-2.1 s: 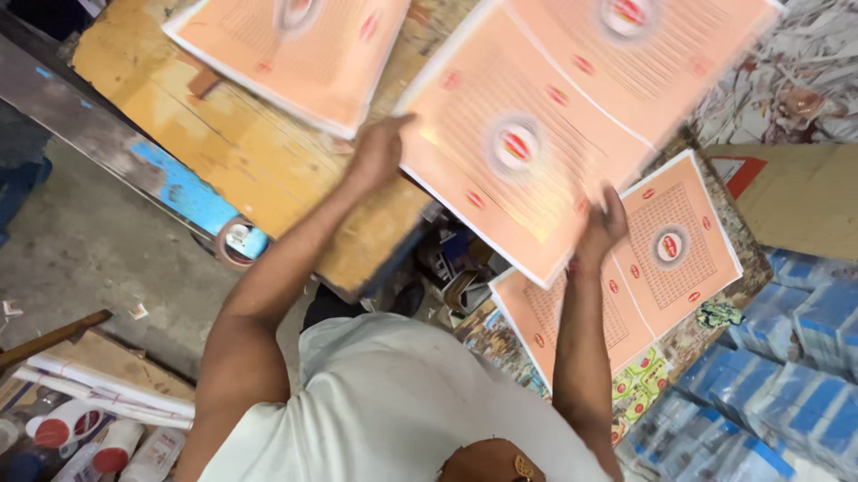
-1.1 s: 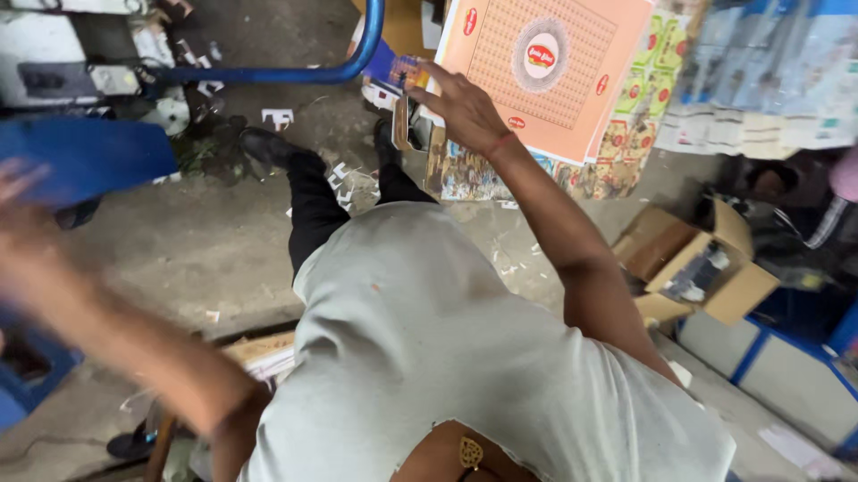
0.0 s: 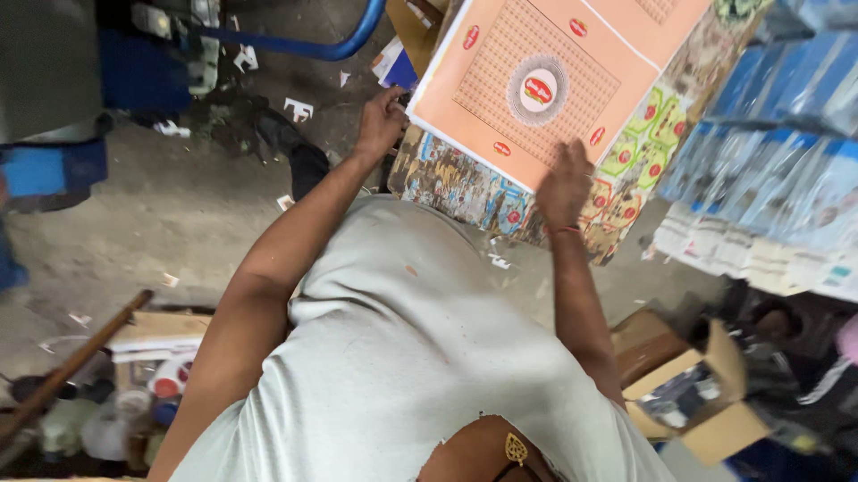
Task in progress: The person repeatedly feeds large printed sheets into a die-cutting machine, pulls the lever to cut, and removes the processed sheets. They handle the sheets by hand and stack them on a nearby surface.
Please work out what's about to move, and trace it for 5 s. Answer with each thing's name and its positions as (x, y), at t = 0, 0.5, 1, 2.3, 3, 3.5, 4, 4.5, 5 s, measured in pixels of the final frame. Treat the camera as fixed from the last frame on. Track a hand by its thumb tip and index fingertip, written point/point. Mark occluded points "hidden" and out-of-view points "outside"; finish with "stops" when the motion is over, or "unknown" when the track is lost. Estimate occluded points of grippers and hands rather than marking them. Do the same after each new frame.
peach printed sheet: (570, 47) (528, 32) (544, 30) (545, 66) outside hidden hidden hidden outside
peach printed sheet: hidden hidden hidden (582, 30) (582, 30) (582, 30) (582, 30) (613, 1) outside
left hand: (399, 112)/(404, 92) (404, 132)/(418, 110) (397, 125)/(403, 100) (485, 108)/(506, 93) outside unknown
right hand: (550, 169)/(554, 142) (435, 98)/(412, 92) (452, 95)/(428, 95) (568, 132)/(592, 103) outside (444, 71)/(446, 37) (436, 86)/(417, 78) (458, 98)/(448, 73) (518, 33)/outside

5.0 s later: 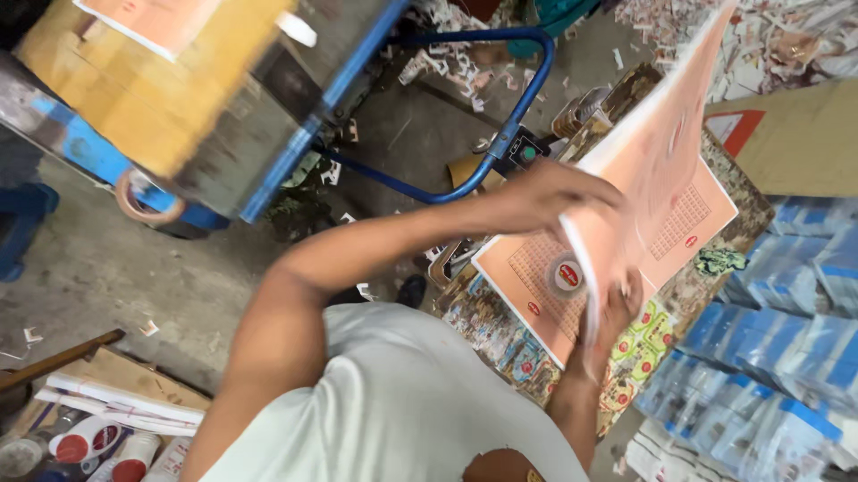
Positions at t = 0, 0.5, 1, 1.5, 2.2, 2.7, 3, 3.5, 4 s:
peach printed sheet: (643, 187) (348, 8) hidden hidden hidden outside outside hidden hidden
peach printed sheet: (543, 288) (543, 288) (543, 288) (543, 288) (662, 219) (668, 170) (627, 219) (619, 230) (625, 202)
left hand: (573, 207)/(602, 202) (210, 1)/(204, 7) unknown
right hand: (612, 283)/(630, 269) (416, 20)/(418, 1) (559, 276)/(568, 260) (534, 275)/(523, 264) (638, 305)/(668, 296) (645, 290)/(657, 280) (602, 308)/(611, 296) (586, 302)/(591, 294) (606, 280)/(609, 270)

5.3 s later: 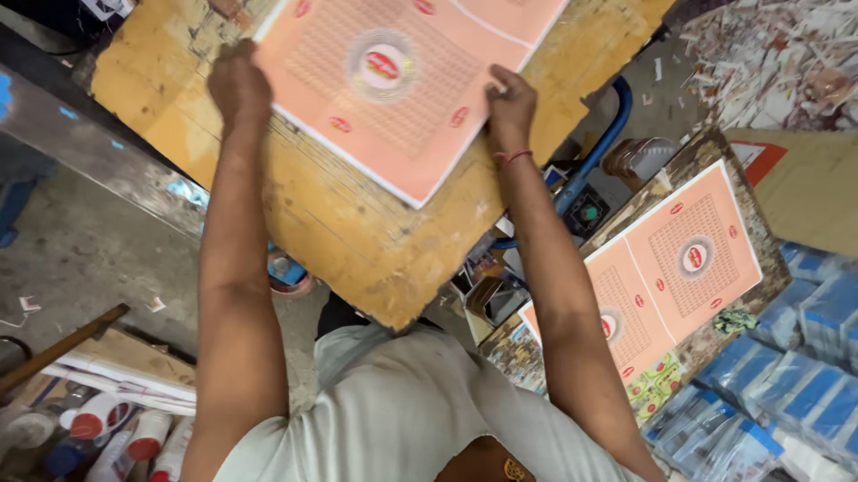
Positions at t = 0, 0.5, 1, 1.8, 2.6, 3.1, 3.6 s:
peach printed sheet: (650, 291) (650, 291) (650, 291) (665, 277) (432, 46) hidden hidden
right hand: (492, 83)/(498, 64) (618, 351)/(628, 336) (597, 333)/(588, 321) (686, 387)/(717, 378) (516, 74)/(521, 51) (635, 336)/(644, 326) (596, 344)/(588, 333)

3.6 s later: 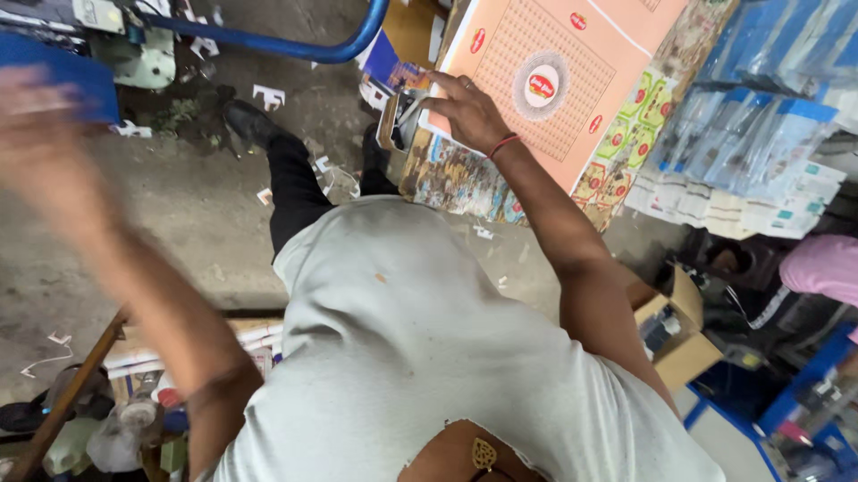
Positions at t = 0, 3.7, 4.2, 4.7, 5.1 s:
left hand: (43, 105)/(11, 86) outside outside outside (389, 78)/(388, 49)
right hand: (444, 115)/(426, 108) outside outside unknown

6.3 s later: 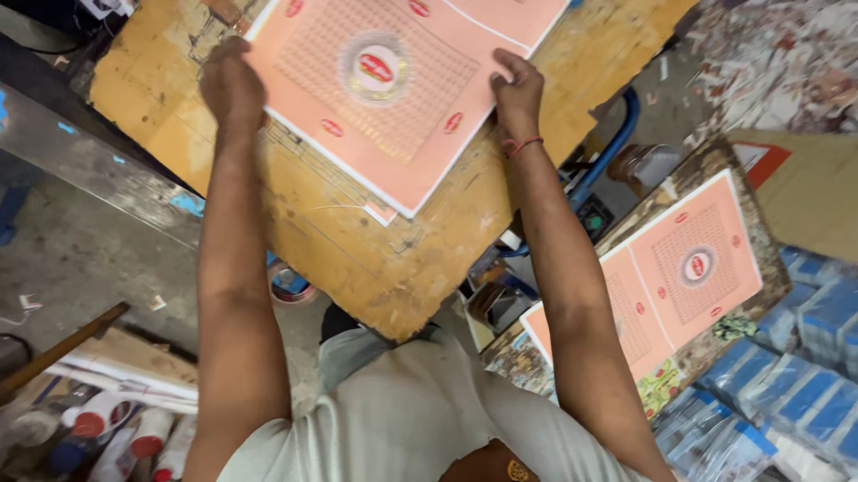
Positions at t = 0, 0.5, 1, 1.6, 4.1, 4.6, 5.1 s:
peach printed sheet: (653, 297) (653, 297) (653, 297) (713, 310) hidden (302, 48) hidden
peach printed sheet: hidden hidden hidden hidden (749, 311) (776, 219) (636, 85)
right hand: (497, 75)/(501, 51) (621, 341)/(639, 327) (593, 329)/(586, 318) (618, 346)/(625, 328) (648, 343)/(658, 321) (719, 292)/(734, 271) (667, 108)/(680, 80)

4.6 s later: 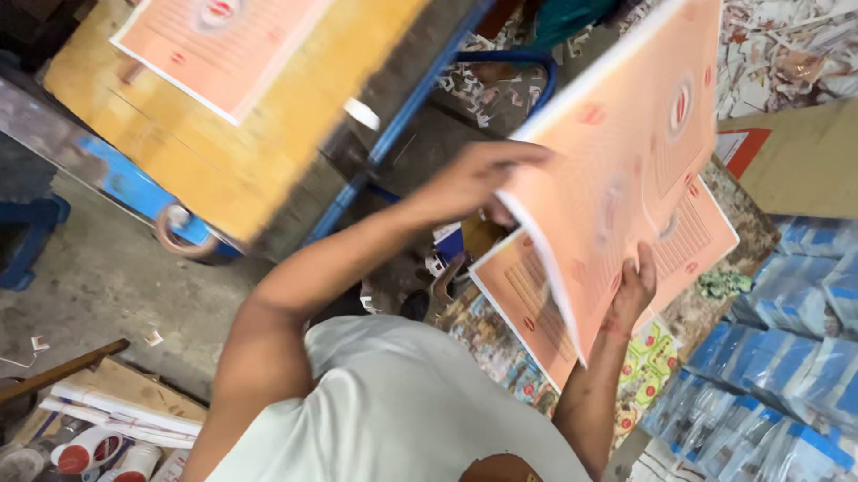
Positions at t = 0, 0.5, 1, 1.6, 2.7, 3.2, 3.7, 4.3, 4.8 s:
peach printed sheet: (630, 174) (518, 92) (654, 184) (640, 280) (351, 5) hidden hidden hidden hidden
peach printed sheet: (536, 301) (536, 301) (536, 301) (536, 301) (536, 301) (536, 301) (536, 301) (714, 286) (676, 267)
left hand: (505, 176)/(537, 158) (262, 90)/(272, 80) (484, 281)/(499, 282) (518, 234)/(520, 235) (194, 31)/(200, 18) unknown
right hand: (627, 260)/(641, 244) (543, 106)/(548, 84) (728, 274)/(748, 255) (636, 344)/(641, 329) (437, 31)/(439, 12) (568, 275)/(577, 256) (551, 283)/(540, 271) (556, 277)/(545, 263) (589, 353)/(592, 365)

